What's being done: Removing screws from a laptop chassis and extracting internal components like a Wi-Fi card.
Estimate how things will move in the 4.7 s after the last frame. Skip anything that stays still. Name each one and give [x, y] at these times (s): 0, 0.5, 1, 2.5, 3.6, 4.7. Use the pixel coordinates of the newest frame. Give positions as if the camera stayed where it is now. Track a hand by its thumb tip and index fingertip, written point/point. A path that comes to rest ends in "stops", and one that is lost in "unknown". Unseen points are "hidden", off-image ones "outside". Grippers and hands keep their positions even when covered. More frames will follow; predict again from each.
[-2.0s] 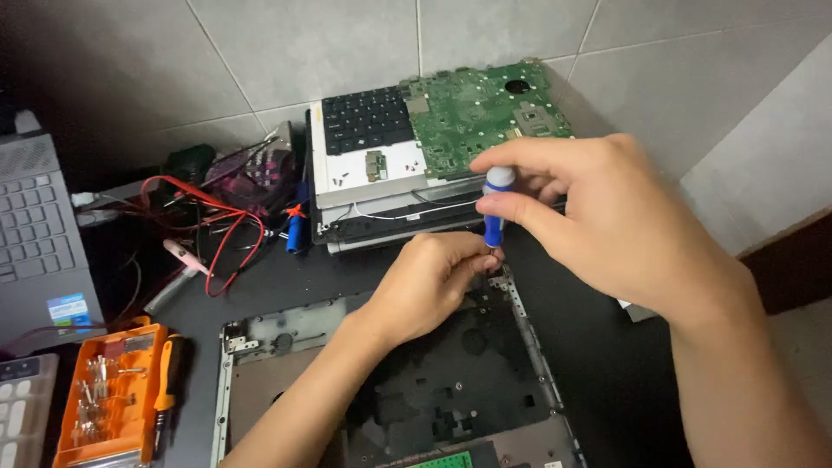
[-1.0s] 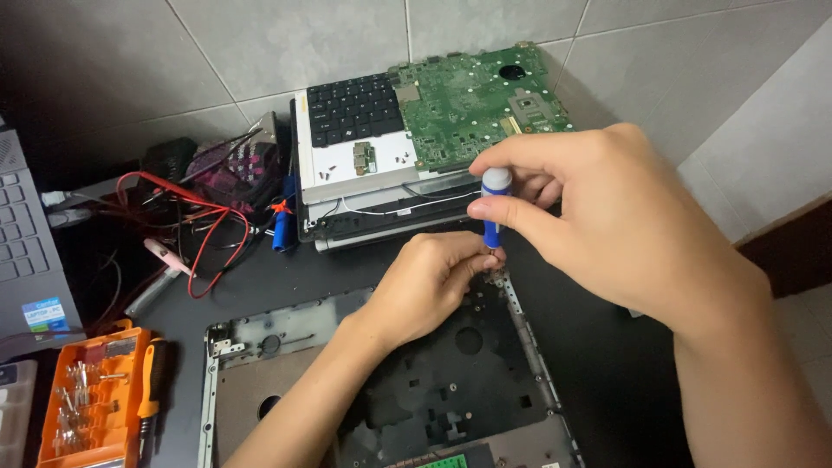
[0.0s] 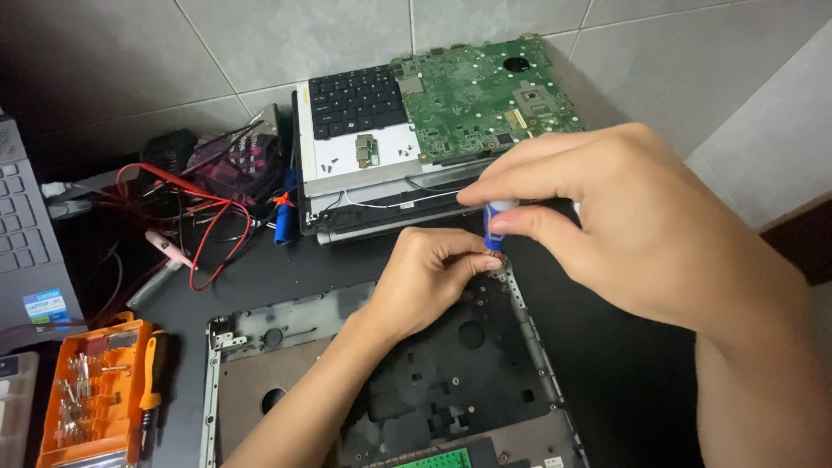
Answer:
blue screwdriver with grey cap: [494, 230] [504, 218] [505, 218] [496, 220] [456, 190] [500, 224]
left hand: [500, 262]/[494, 268] [497, 253]/[506, 250] [501, 253]/[501, 256] [509, 260]/[491, 262] [502, 243]/[484, 252] [512, 263]/[503, 270]
right hand: [493, 215]/[462, 206] [510, 191]/[479, 181] [504, 186]/[481, 182] [493, 200]/[472, 172] [514, 257]/[499, 244] [499, 193]/[525, 230]

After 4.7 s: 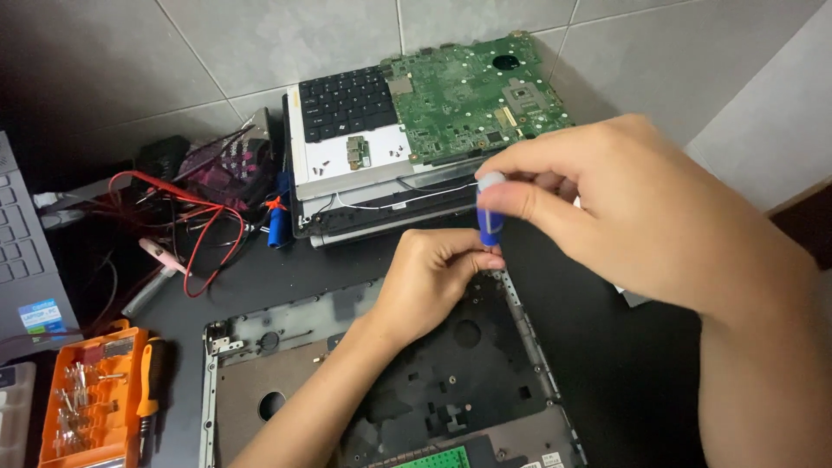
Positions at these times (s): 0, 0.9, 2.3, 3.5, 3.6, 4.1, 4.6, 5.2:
blue screwdriver with grey cap: [490, 221] [500, 207] [499, 212] [497, 225] [499, 222] [495, 219] [493, 226] [497, 210]
right hand: [486, 190]/[514, 226] [486, 222]/[467, 178] [510, 182]/[472, 157] [483, 211]/[471, 176] [490, 200]/[472, 182] [492, 198]/[474, 179] [481, 209]/[469, 185] [545, 157]/[480, 140]

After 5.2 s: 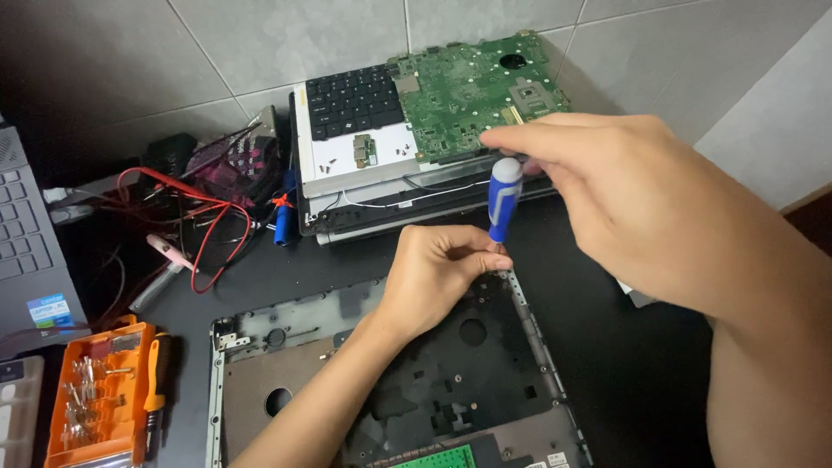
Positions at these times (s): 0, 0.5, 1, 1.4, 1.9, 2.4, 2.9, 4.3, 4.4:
blue screwdriver with grey cap: [502, 209] [477, 189] [432, 169] [453, 188] [467, 197] [424, 180] [391, 167] [430, 184] [471, 188]
left hand: [512, 262]/[502, 264] [504, 252]/[492, 255] [488, 230]/[480, 230] [491, 245]/[486, 248] [492, 254]/[489, 255] [484, 228]/[482, 231] [454, 209]/[452, 211] [470, 223]/[482, 229] [491, 232]/[500, 250]
right hand: [552, 156]/[487, 139] [509, 248]/[501, 240] [484, 263]/[502, 259] [520, 234]/[519, 244] [505, 268]/[507, 249] [482, 268]/[487, 265] [486, 247]/[478, 256] [477, 169]/[474, 98] [482, 186]/[471, 90]

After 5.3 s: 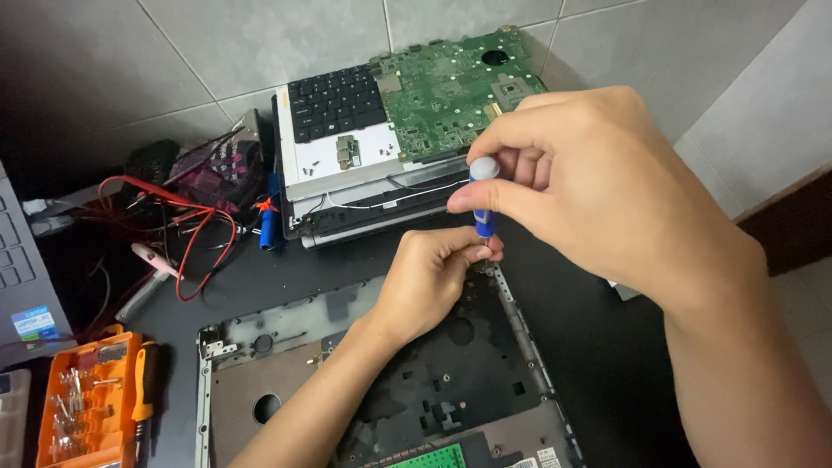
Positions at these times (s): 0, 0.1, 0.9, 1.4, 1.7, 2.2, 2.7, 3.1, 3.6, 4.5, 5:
blue screwdriver with grey cap: [484, 213] [485, 213] [487, 216] [502, 215] [486, 206] [498, 199] [497, 209] [495, 207] [494, 209] [494, 206] [501, 205]
left hand: [486, 245]/[498, 251] [489, 247]/[498, 250] [502, 253]/[492, 253] [505, 246]/[503, 254] [508, 246]/[492, 248] [496, 240]/[503, 239] [506, 248]/[496, 249] [501, 245]/[491, 242] [505, 249]/[492, 250] [495, 240]/[499, 246] [495, 240]/[499, 242]
right hand: [453, 203]/[475, 181] [463, 196]/[462, 172] [474, 193]/[464, 167] [465, 195]/[462, 161] [468, 192]/[475, 159] [506, 163]/[471, 155] [488, 181]/[470, 168] [480, 189]/[466, 166] [478, 191]/[460, 161] [495, 177]/[460, 158] [496, 187]/[468, 164]

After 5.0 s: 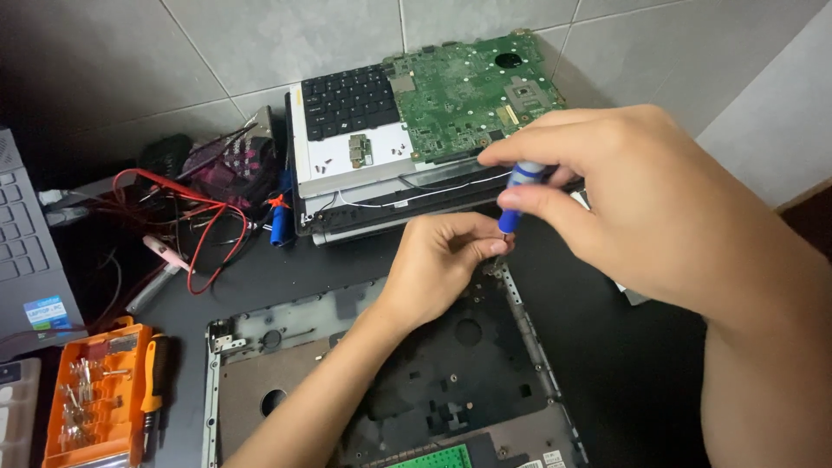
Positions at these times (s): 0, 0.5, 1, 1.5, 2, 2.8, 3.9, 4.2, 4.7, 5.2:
blue screwdriver with grey cap: [514, 208] [508, 214] [485, 194] [422, 147] [379, 209] [382, 203] [383, 215] [392, 214] [389, 225] [388, 221]
left hand: [505, 242]/[509, 245] [515, 254]/[507, 252] [512, 247]/[491, 251] [478, 215]/[468, 214] [418, 257]/[406, 257] [428, 252]/[415, 256] [420, 261]/[410, 264] [432, 260]/[418, 265] [427, 268]/[415, 272] [426, 266]/[413, 270]
right hand: [511, 189]/[483, 166] [502, 198]/[477, 168] [541, 138]/[507, 104] [462, 247]/[491, 266] [445, 263]/[437, 272] [421, 297]/[419, 272] [434, 301]/[430, 281] [431, 301]/[428, 272] [449, 278]/[441, 286] [443, 280]/[431, 278]

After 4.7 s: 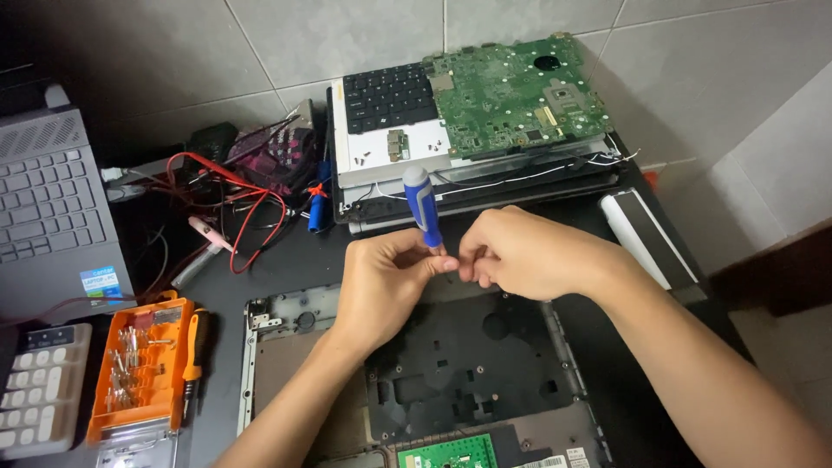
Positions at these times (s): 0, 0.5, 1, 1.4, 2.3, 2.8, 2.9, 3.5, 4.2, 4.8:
blue screwdriver with grey cap: [425, 214] [425, 210] [433, 203] [380, 218] [322, 250] [388, 235] [389, 234] [348, 255] stops
left hand: [460, 258]/[448, 262] [459, 256]/[447, 259] [468, 251]/[455, 258] [429, 259]/[414, 262] [358, 292]/[351, 295] [409, 281]/[401, 278] [412, 282]/[409, 273] [367, 307]/[369, 299] [366, 307]/[371, 302] [366, 307]/[369, 310]
right hand: [480, 270]/[471, 278] [474, 271]/[462, 269] [455, 282]/[451, 271] [463, 280]/[457, 278] [359, 364]/[356, 353] outside/[156, 465] outside outside outside outside

